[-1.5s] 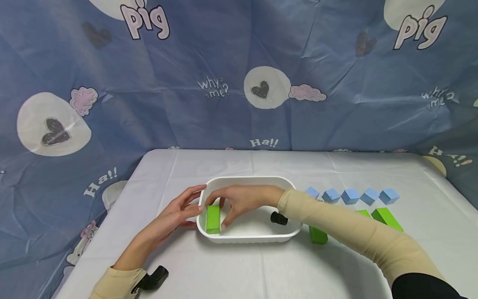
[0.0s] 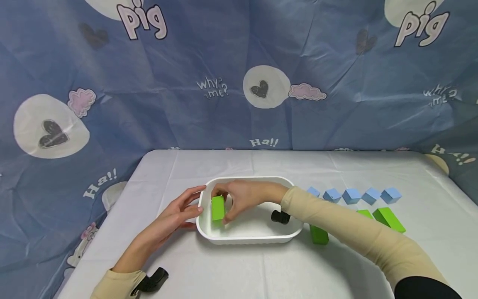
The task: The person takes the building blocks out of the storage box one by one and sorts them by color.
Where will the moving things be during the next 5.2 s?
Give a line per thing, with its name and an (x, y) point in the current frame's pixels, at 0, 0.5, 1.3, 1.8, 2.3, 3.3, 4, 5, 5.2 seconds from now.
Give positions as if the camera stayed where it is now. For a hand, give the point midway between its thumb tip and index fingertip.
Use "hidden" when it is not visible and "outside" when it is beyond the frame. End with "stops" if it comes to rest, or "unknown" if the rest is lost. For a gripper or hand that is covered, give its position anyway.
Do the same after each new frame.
green rectangular block: (217, 209) (222, 196) (251, 184) (271, 180) (294, 183) (343, 187) (379, 192) (409, 215) (412, 221)
right hand: (212, 212) (217, 197) (246, 186) (267, 181) (291, 185) (339, 185) (375, 190) (404, 212) (405, 217)

